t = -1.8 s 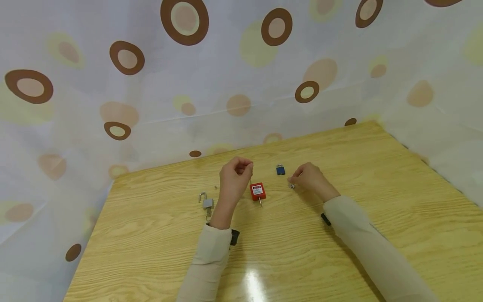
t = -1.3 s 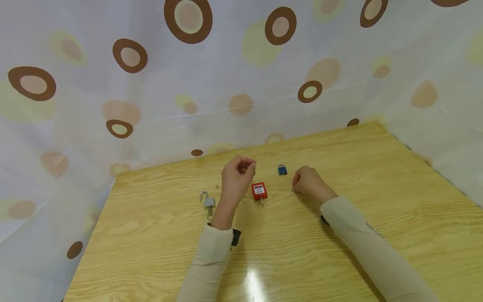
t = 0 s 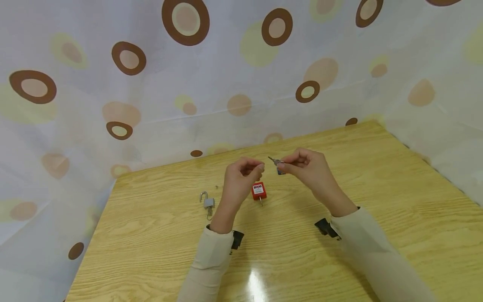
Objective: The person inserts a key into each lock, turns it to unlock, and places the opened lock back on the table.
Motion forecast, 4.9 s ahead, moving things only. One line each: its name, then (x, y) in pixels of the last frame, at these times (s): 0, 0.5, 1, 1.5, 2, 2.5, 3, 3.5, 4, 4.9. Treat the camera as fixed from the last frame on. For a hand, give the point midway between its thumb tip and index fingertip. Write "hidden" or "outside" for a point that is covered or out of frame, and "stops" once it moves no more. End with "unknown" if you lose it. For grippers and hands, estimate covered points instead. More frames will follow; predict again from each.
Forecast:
small silver keys on a ring: (275, 161) (271, 163) (270, 166) (271, 167) (276, 167) (280, 170) (291, 167) stops
left hand: (268, 165) (274, 167) (274, 168) (275, 168) (280, 170) (281, 169) (281, 158) (283, 165) (284, 167) (282, 170)
right hand: (284, 164) (279, 166) (277, 169) (282, 169) (281, 169) (287, 173) (295, 168) stops

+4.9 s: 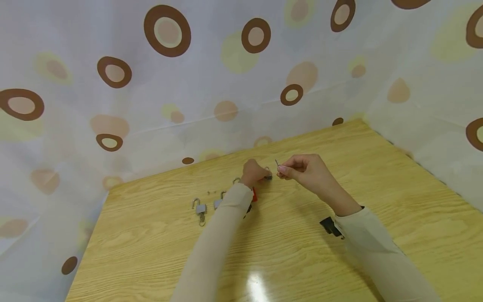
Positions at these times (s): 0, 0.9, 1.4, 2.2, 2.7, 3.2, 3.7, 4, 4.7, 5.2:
small blue padlock: (269, 176) (266, 158) (258, 157) (251, 160) stops
small silver keys on a ring: (278, 169) (272, 167) (268, 167) (260, 174) stops
left hand: (272, 173) (269, 157) (264, 155) (256, 159) (255, 161) (255, 162) (255, 164) (257, 165) (256, 164) (254, 163)
right hand: (283, 170) (276, 166) (272, 166) (264, 175) (263, 176) (261, 176) (262, 178) (262, 177) (262, 174) (261, 170)

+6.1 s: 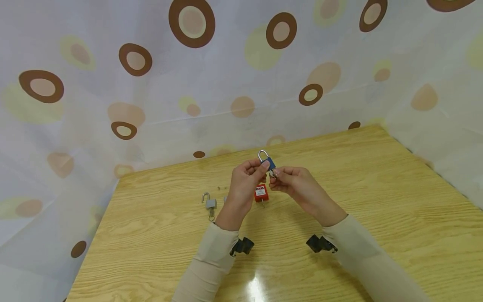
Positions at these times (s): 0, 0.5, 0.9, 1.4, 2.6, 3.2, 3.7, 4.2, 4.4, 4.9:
small blue padlock: (269, 164) (267, 164) (269, 164) (273, 170) (276, 169) (276, 173) (281, 174) (284, 182) (283, 185) (282, 186)
small silver keys on a ring: (272, 174) (271, 174) (274, 175) (277, 181) (281, 181) (281, 183) (284, 184) (287, 191) stops
left hand: (271, 162) (270, 163) (271, 164) (267, 161) (271, 159) (271, 164) (276, 165) (281, 173) stops
right hand: (276, 173) (277, 170) (276, 163) (277, 171) (283, 171) (282, 171) (286, 172) (288, 180) stops

